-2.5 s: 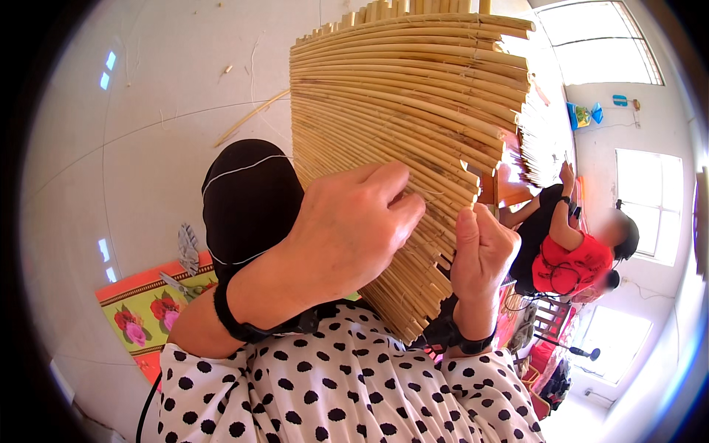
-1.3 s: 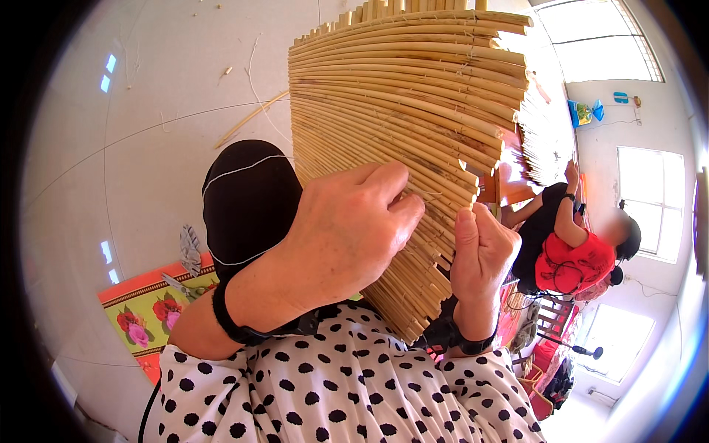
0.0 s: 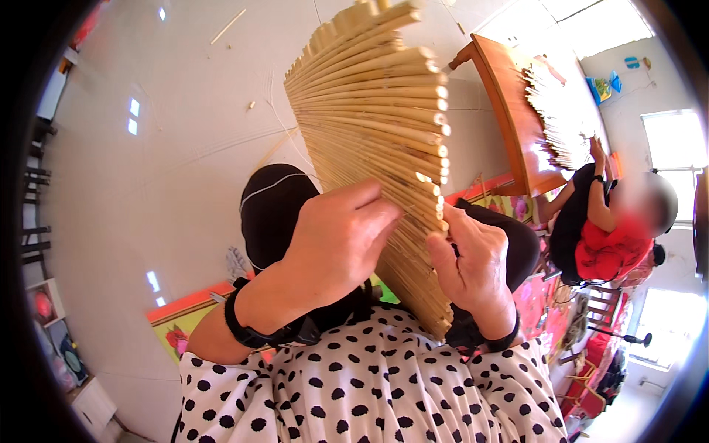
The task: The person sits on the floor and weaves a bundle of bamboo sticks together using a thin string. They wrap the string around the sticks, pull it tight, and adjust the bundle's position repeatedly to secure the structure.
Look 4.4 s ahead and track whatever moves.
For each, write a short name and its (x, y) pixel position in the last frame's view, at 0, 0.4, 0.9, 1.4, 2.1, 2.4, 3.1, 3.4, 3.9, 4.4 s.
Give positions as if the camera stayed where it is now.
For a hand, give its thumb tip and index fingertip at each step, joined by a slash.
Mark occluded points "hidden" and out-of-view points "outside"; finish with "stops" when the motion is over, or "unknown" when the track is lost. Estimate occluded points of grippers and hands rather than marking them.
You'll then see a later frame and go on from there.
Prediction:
woven bamboo stick panel: (377, 150) (293, 173) (278, 197) (291, 194) (297, 195) (301, 191) (315, 180) (319, 179) (313, 182) (312, 178)
thin white string: (271, 183) (246, 194) hidden hidden hidden hidden hidden hidden hidden hidden
left hand: (391, 221)/(397, 211) (316, 257)/(316, 250) (269, 289)/(278, 278) (265, 296)/(267, 279) (274, 283)/(282, 276) (277, 279)/(286, 274) (301, 273)/(308, 263) (308, 296)/(311, 276) (305, 298)/(301, 273) (301, 279)/(305, 264)
right hand: (428, 233)/(438, 208) (368, 278)/(373, 230) (346, 320)/(345, 248) (350, 320)/(349, 257) (361, 321)/(358, 255) (367, 309)/(364, 250) (371, 308)/(370, 245) (368, 306)/(367, 244) (364, 304)/(361, 237) (368, 300)/(363, 236)

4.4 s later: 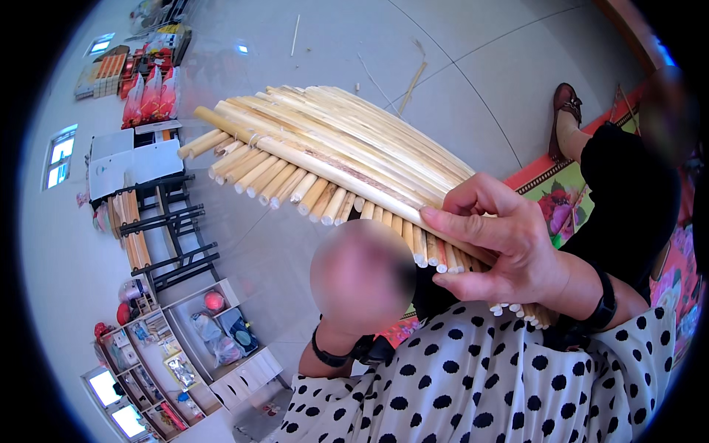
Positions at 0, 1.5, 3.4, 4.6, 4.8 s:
woven bamboo stick panel: (354, 168) (367, 140) (418, 34) (546, 62) (549, 68)
left hand: (391, 258)/(387, 245) (384, 185)/(382, 180) (287, 62)/(284, 55) (561, 258)/(537, 181) (559, 259)/(534, 182)
right hand: (445, 283)/(428, 212) (443, 241)/(427, 176) (522, 113)/(494, 100) (563, 103)/(567, 87) (560, 110)/(566, 93)

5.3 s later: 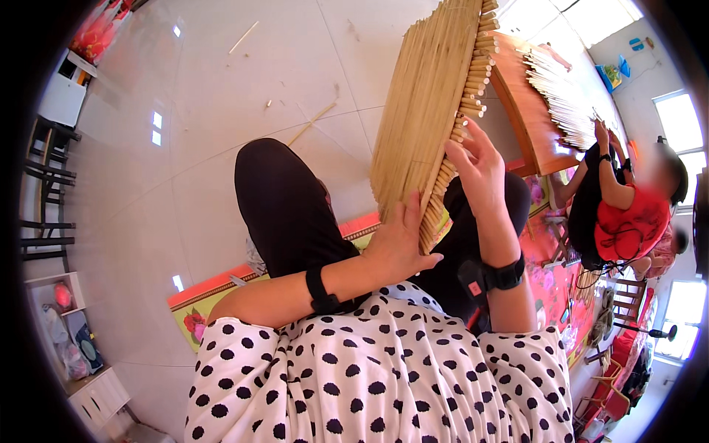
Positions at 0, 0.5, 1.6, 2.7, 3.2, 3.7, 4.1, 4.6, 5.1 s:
woven bamboo stick panel: (432, 116) (428, 120) (401, 140) (415, 124) (413, 136) (427, 145) (427, 136) (417, 139) (419, 140)
left hand: (434, 260)/(409, 193) (448, 254)/(418, 187) (453, 240)/(424, 209) (394, 158)/(392, 150) (395, 161)/(391, 154) (362, 132)/(352, 123) (411, 151)/(405, 143) (396, 164)/(392, 152) (399, 162)/(396, 151)
right hand: (446, 145)/(457, 135) (434, 177)/(446, 184) (434, 161)/(454, 173) (437, 156)/(447, 170) (422, 173)/(435, 182) (439, 169)/(461, 178) (430, 167)/(446, 179) (425, 170)/(439, 182) (425, 171)/(437, 181)

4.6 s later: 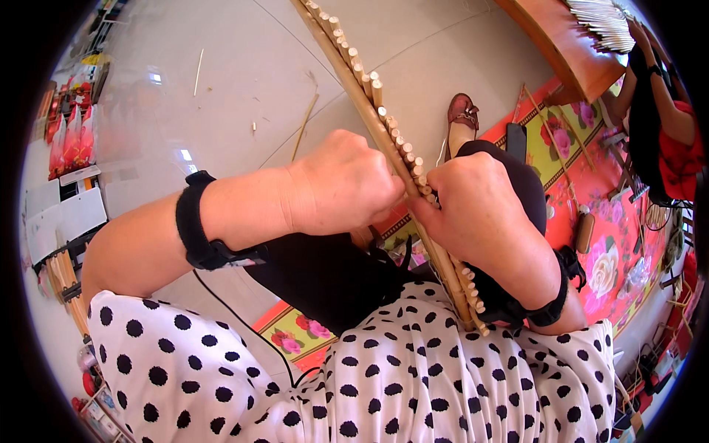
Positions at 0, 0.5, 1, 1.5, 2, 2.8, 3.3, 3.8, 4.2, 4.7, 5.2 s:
woven bamboo stick panel: (397, 157) (399, 159) (389, 167) (396, 159) (400, 162) (413, 189) (402, 192) (414, 215) (413, 209) (394, 186) (399, 179)
thin white string: (408, 197) hidden hidden hidden (388, 201) (446, 195) (415, 157) (423, 229) (431, 225) (439, 248) (456, 249)
left hand: (379, 204)/(367, 195) (381, 203)/(371, 192) (362, 209)/(356, 203) (382, 198)/(375, 187) (338, 215)/(329, 211) (399, 174)/(396, 170) (370, 173)/(374, 175) (351, 178)/(356, 176) (353, 169)/(359, 168) (362, 163)/(367, 160) (365, 160)/(372, 156)
right hand: (419, 201)/(444, 205) (418, 202)/(440, 205) (410, 207)/(434, 209) (416, 202)/(437, 205) (423, 198)/(449, 197) (457, 230)/(457, 200) (500, 298)/(491, 279) (469, 305)/(466, 282) (457, 297)/(442, 262) (454, 298)/(448, 287) (476, 301)/(471, 305)

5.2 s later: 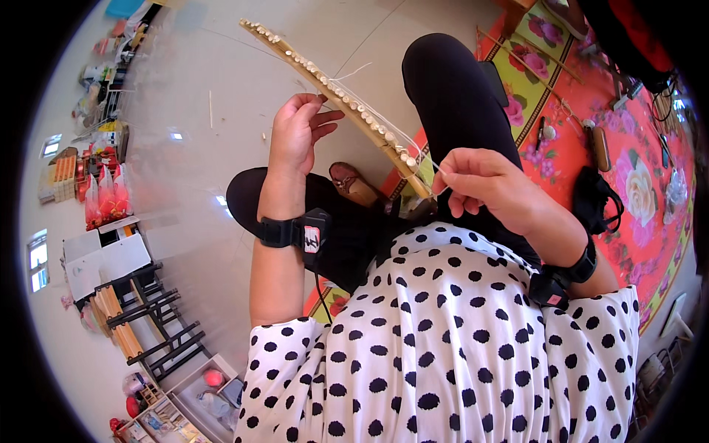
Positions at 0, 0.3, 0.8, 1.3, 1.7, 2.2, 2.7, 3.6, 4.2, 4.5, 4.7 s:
woven bamboo stick panel: (349, 109) (346, 110) (339, 111) (320, 107) (310, 101) (321, 102) (321, 106) (312, 86) (319, 82) (318, 87) (316, 89)
thin white string: (408, 140) (429, 185) (399, 73) (328, 100) (320, 76) (280, 154) (283, 169) (279, 145) (258, 154) (286, 137) hidden
left hand: (314, 99)/(321, 98) (312, 102)/(320, 100) (309, 110)/(315, 109) (302, 128)/(307, 128) (308, 122)/(303, 122) (235, 203)/(230, 203) (227, 205)/(212, 190) (252, 174)/(227, 141) (234, 133)/(243, 133) (250, 138)/(252, 142) (304, 148)/(300, 137)
right hand: (441, 176)/(440, 185) (448, 233)/(443, 247) (602, 58)/(544, 19) (338, 127)/(349, 99) (330, 120)/(354, 110) (341, 105)/(359, 103) (340, 109)/(359, 107) (322, 129)/(353, 120) (324, 134)/(355, 123) (328, 145)/(342, 124) (329, 145)/(340, 117)

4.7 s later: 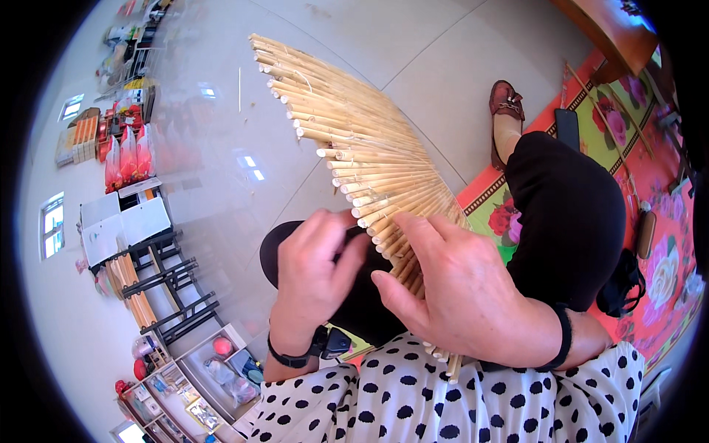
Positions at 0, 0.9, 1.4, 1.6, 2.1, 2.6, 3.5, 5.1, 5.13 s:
woven bamboo stick panel: (382, 175) (377, 172) (383, 190) (384, 196) (368, 178) (358, 172) (368, 194) (410, 146) (409, 148)
thin white string: hidden hidden hidden hidden hidden hidden (310, 285) (398, 186) (397, 187)
left hand: (357, 242)/(353, 229) (355, 233)/(368, 219) (355, 238)/(356, 208) (351, 241)/(354, 210) (336, 238)/(359, 216) (334, 229)/(362, 208) (287, 252)/(299, 228) (373, 220)/(376, 215) (371, 219)/(377, 217)
right hand: (392, 282)/(410, 228) (378, 283)/(397, 213) (368, 362)/(390, 273) (368, 371)/(387, 285) (375, 304)/(391, 229) (360, 290)/(377, 217) (401, 237)/(409, 197) (485, 166)/(484, 134) (485, 168)/(484, 135)

